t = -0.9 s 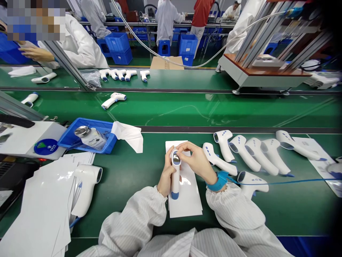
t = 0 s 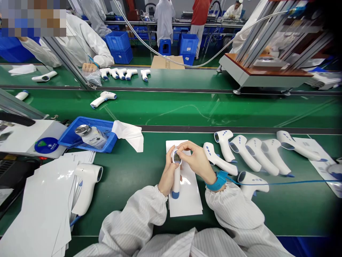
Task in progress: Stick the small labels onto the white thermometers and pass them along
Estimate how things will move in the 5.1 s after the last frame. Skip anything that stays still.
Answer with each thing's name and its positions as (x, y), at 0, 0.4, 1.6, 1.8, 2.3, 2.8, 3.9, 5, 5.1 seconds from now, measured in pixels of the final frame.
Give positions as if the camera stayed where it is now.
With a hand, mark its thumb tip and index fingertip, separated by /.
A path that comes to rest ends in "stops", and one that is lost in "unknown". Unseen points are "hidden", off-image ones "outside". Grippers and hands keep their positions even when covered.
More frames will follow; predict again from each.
left hand: (178, 162)/(172, 147) (178, 161)/(172, 147) (178, 172)/(172, 147) (177, 171)/(173, 147) (176, 171)/(173, 147) (177, 169)/(174, 147) (178, 161)/(173, 147) (176, 150)/(176, 147) (175, 149)/(175, 146)
right hand: (179, 152)/(178, 153) (179, 152)/(178, 153) (180, 156)/(181, 159) (182, 172)/(184, 175) (179, 154)/(179, 156) (180, 152)/(179, 154) (179, 152)/(178, 153) (178, 149)/(180, 147) (179, 148)/(180, 146)

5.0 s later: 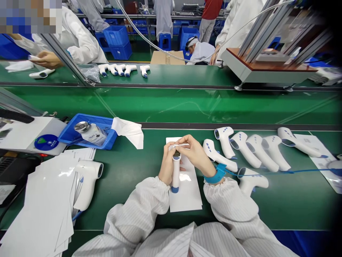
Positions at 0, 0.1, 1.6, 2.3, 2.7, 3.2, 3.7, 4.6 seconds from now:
white thermometer with blue trim: (176, 169) (176, 169) (174, 166) (173, 166) (175, 171) (177, 176) (178, 167) (164, 137)
left hand: (176, 147)/(176, 145) (175, 146)/(175, 144) (181, 165)/(171, 135) (182, 168)/(170, 137) (184, 171)/(171, 137) (188, 169)/(171, 136) (188, 174)/(173, 138) (174, 142)/(158, 113)
right hand: (178, 146)/(180, 144) (179, 145)/(180, 143) (177, 148)/(176, 138) (175, 156)/(172, 139) (175, 162)/(173, 141) (189, 146)/(180, 137) (180, 149)/(180, 145) (164, 158)/(164, 143)

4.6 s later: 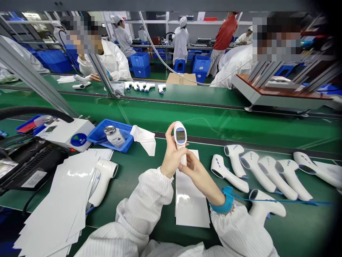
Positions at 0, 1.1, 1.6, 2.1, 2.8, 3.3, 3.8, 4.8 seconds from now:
white thermometer with blue trim: (181, 143) (193, 117) stops
white thermometer with blue trim: (228, 174) (228, 174) (223, 168) (213, 162) (184, 178) (185, 178) stops
blank white label backing sheet: (191, 191) (118, 184) (71, 196) (79, 188) stops
left hand: (187, 150)/(175, 124) (107, 174)/(109, 175) (64, 179)/(58, 176) (138, 175)/(134, 157) (194, 171)/(181, 155) (195, 172)/(182, 155) (196, 171)/(183, 155) (194, 174)/(185, 156)

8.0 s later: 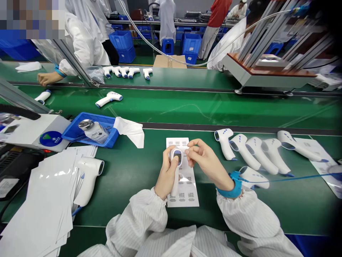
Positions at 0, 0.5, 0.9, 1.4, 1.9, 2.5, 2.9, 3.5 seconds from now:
white thermometer with blue trim: (175, 170) (177, 167) (182, 154) (185, 98) stops
white thermometer with blue trim: (225, 143) (225, 143) (225, 143) (225, 136) (175, 159) (177, 164) stops
left hand: (178, 156)/(176, 148) (183, 174)/(176, 146) (186, 174)/(167, 139) (173, 160)/(170, 149) (179, 150)/(164, 137) (181, 154)/(171, 141) stops
right hand: (184, 151)/(187, 147) (176, 157)/(176, 148) (175, 164)/(171, 154) (213, 138)/(217, 131) (177, 175)/(174, 163) (189, 153)/(187, 150) (186, 150)/(186, 152) (181, 152)/(181, 153)

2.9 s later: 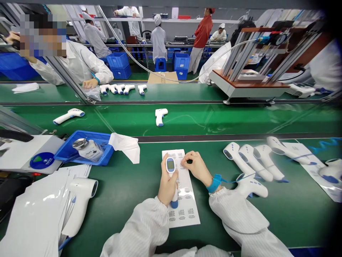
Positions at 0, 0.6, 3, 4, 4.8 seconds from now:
white thermometer with blue trim: (172, 178) (170, 180) (170, 183) (163, 173) (165, 180)
left hand: (178, 168)/(167, 154) (178, 168)/(169, 154) (173, 169)/(170, 157) (169, 163)/(167, 155) (179, 184)/(169, 156)
right hand: (182, 162)/(182, 165) (176, 166)/(176, 167) (175, 161)/(173, 161) (174, 168)/(175, 160) (170, 165)/(169, 160)

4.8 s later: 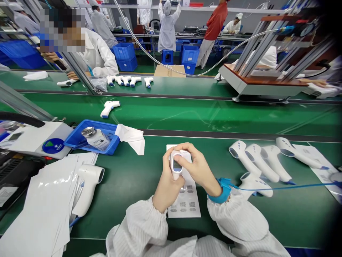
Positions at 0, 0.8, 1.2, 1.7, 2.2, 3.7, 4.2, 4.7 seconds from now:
white thermometer with blue trim: (176, 168) (179, 123) (133, 114) stops
white thermometer with blue trim: (256, 186) (256, 186) (256, 186) (201, 177) (171, 171) outside outside (66, 243)
left hand: (183, 176)/(175, 149) (178, 156)/(168, 141) (176, 162)/(177, 157) (200, 177)/(185, 157) (177, 160)/(166, 147) outside outside unknown
right hand: (175, 158)/(175, 153) (176, 136)/(178, 130) (215, 160)/(225, 150) (201, 191)/(200, 177) (185, 188)/(179, 183) unknown

